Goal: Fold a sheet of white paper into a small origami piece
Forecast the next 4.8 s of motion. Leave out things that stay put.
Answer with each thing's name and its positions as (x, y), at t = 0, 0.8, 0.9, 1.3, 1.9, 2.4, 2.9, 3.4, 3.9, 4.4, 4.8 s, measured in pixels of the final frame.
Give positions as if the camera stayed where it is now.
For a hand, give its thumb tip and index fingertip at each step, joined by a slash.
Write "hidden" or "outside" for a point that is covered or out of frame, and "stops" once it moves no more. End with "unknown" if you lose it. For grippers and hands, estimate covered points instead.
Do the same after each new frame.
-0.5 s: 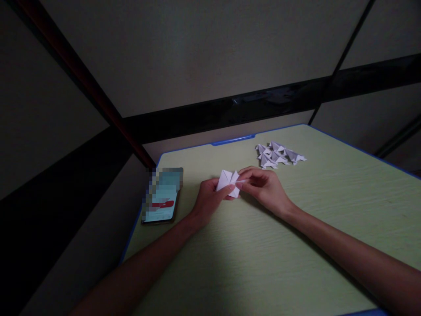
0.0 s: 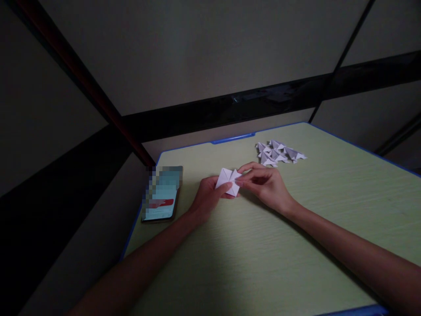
white folded origami paper: (229, 182) (230, 181) (229, 182) (230, 181) (229, 182) (230, 185) (226, 183) (227, 183) (228, 185) (229, 187) (233, 191)
left hand: (236, 185)/(238, 182) (234, 183)/(238, 181) (235, 183)/(238, 182) (235, 183)/(237, 183) (233, 184)/(235, 183) (235, 186)/(236, 186) (233, 182)/(232, 183) (234, 183)/(233, 184) (235, 184)/(233, 190) (236, 184)/(235, 190) (238, 189)/(240, 191)
right hand: (238, 182)/(238, 185) (239, 182)/(239, 186) (239, 181)/(239, 186) (240, 180)/(240, 186) (239, 185)/(239, 190) (240, 187)/(238, 192) (237, 184)/(241, 181) (238, 183)/(240, 185) (233, 187)/(242, 188) (232, 190)/(243, 192) (238, 196)/(246, 198)

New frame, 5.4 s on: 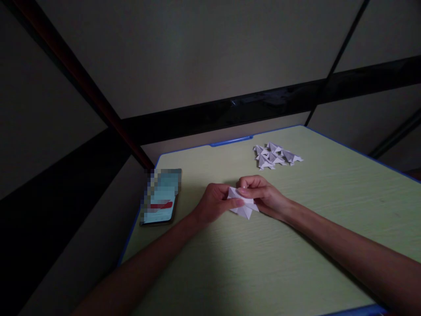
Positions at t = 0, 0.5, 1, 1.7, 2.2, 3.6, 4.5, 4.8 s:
white folded origami paper: (241, 203) (232, 189) (228, 184) (229, 188) (230, 192) (235, 197) stops
left hand: (247, 203)/(241, 203) (237, 189)/(233, 191) (233, 184)/(231, 184) (233, 188)/(232, 190) (233, 190)/(233, 192) (238, 194)/(237, 198) stops
right hand: (237, 190)/(247, 196) (235, 186)/(242, 190) (233, 193)/(239, 174) (239, 189)/(236, 184) (241, 194)/(236, 187) (239, 191)/(239, 192) (235, 186)/(236, 188) (235, 186)/(236, 188)

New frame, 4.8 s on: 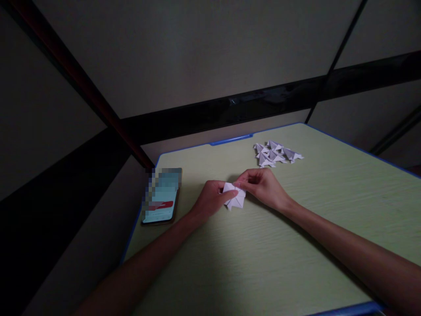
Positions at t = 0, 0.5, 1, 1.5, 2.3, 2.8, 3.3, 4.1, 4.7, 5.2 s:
left hand: (239, 193)/(238, 197) (236, 191)/(236, 195) (237, 192)/(238, 196) (236, 191)/(235, 196) (235, 185)/(234, 194) (237, 190)/(238, 190) (234, 187)/(234, 192) (234, 189)/(237, 190) stops

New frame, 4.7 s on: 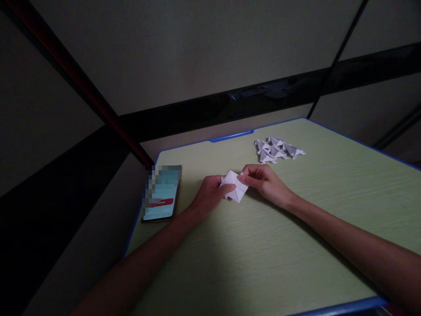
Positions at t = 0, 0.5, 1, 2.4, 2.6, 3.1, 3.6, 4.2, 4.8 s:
white folded origami paper: (235, 186) (235, 186) (234, 182) (230, 182) (230, 184) (225, 180) (225, 181) (227, 180) (229, 184)
left hand: (235, 186)/(234, 194) (238, 187)/(241, 190) (238, 183)/(240, 184) (234, 182)/(237, 180) (236, 182)/(237, 184) (232, 177)/(232, 180) (232, 177)/(231, 180) (233, 178)/(233, 183) (235, 183)/(234, 189)
right hand: (237, 178)/(245, 184) (237, 178)/(245, 183) (238, 175)/(247, 182) (242, 184)/(239, 191) (242, 185)/(240, 193) (235, 179)/(240, 184) (237, 180)/(240, 182) (240, 182)/(243, 183) (237, 187)/(243, 191)

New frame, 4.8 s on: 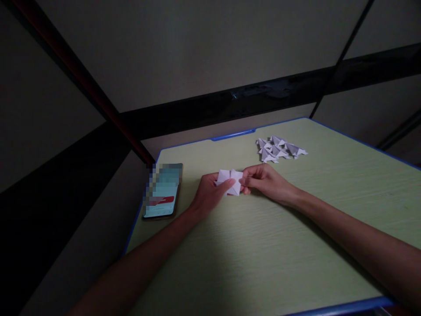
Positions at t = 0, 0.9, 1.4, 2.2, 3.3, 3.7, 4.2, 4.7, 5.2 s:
white folded origami paper: (230, 183) (238, 172) (235, 182) (236, 182) stops
left hand: (236, 181)/(235, 187) (222, 170)/(222, 164) (226, 191)/(243, 193) (223, 191)/(238, 195) (227, 194)/(240, 194) (232, 195)/(242, 193) (225, 195)/(241, 193) stops
right hand: (238, 185)/(244, 190) (249, 173)/(249, 179) (242, 190)/(238, 192) (244, 185)/(242, 189) (241, 185)/(249, 185) (243, 187)/(249, 185) (246, 187)/(248, 188) (244, 186)/(251, 186) (241, 186)/(250, 186)

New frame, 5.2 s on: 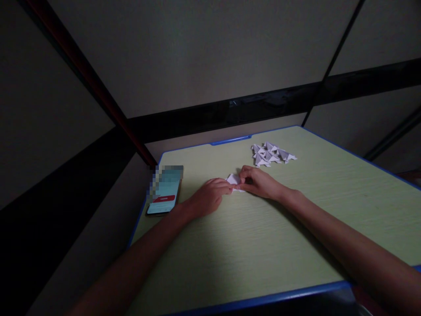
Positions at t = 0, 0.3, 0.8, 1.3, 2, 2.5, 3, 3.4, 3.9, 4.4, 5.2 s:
white folded origami paper: (234, 183) (235, 183) (234, 181) (234, 183) (233, 186) (230, 188) (228, 189) (229, 190) stops
left hand: (218, 195)/(234, 195) (217, 195)/(239, 192) (220, 195)/(239, 192) (215, 193)/(236, 195) (217, 194)/(231, 197) (216, 191)/(225, 197) (222, 193)/(218, 189) (223, 191)/(221, 189) (225, 190)/(223, 197) stops
right hand: (236, 186)/(244, 187) (236, 186)/(244, 187) (237, 187)/(245, 188) (237, 187)/(246, 187) (242, 190)/(235, 188) (241, 218)/(229, 196) (240, 219)/(226, 198) (240, 219)/(227, 198) (241, 218)/(228, 199) (241, 216)/(230, 198) (241, 217)/(229, 201)

